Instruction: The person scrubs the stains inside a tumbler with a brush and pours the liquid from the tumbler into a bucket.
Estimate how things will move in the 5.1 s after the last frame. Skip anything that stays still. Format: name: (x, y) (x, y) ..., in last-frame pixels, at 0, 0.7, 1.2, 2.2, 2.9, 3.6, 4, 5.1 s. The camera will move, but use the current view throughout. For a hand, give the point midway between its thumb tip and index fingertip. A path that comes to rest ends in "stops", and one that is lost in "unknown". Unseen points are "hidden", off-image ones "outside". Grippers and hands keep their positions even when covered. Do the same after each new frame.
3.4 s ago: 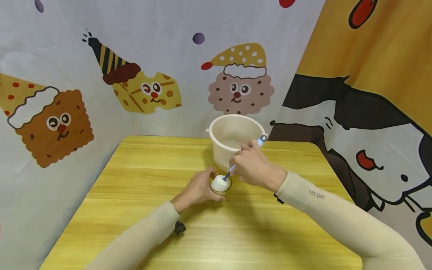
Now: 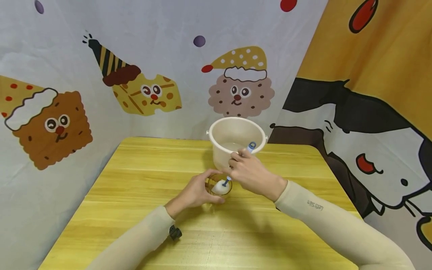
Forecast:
white sponge brush with blue handle: (229, 178) (233, 174) (237, 173) (238, 177) (235, 178) (235, 176) (233, 176) (221, 180)
right hand: (232, 171) (238, 170) (240, 173) (240, 178) (239, 178) (237, 177) (235, 176) (227, 172)

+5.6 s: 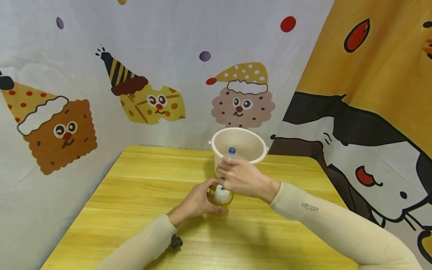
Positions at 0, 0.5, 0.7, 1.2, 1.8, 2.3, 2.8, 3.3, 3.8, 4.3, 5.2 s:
white sponge brush with blue handle: (223, 188) (226, 187) (226, 185) (228, 182) (229, 181) (230, 180) (232, 180) stops
right hand: (225, 176) (229, 177) (231, 177) (232, 180) (231, 183) (232, 184) (232, 183) (233, 184) stops

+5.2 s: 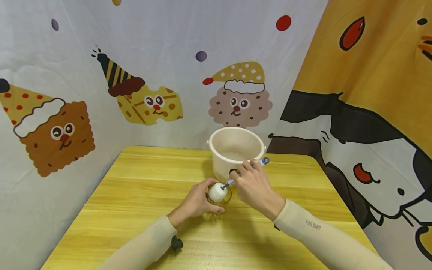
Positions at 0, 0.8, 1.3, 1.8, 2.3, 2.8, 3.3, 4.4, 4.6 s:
white sponge brush with blue handle: (231, 182) (236, 181) (243, 179) (247, 180) (250, 182) (254, 184) (257, 183) (273, 189) (274, 191)
right hand: (233, 182) (238, 181) (242, 181) (246, 183) (249, 186) (252, 186) (256, 186) (274, 191) (275, 194)

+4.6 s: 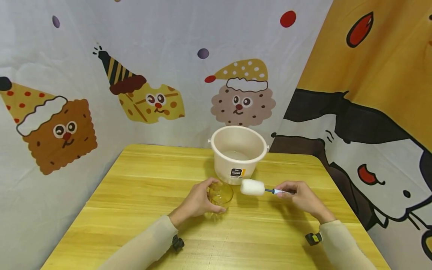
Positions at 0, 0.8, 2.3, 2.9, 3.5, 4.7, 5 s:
right hand: (277, 194) (274, 199) (273, 195) (269, 179) (268, 161) (259, 141) (255, 138)

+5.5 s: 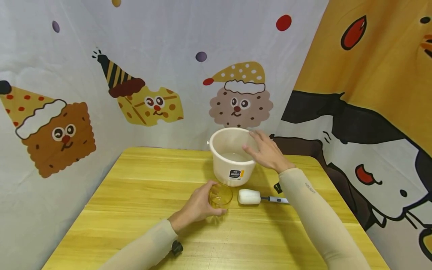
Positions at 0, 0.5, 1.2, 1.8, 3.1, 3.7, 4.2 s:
amber glass tumbler: (219, 198) (220, 197) (219, 196) (217, 186) (213, 140) (221, 132) (223, 130)
left hand: (224, 200) (224, 200) (223, 198) (224, 188) (220, 140) (225, 132) (227, 130)

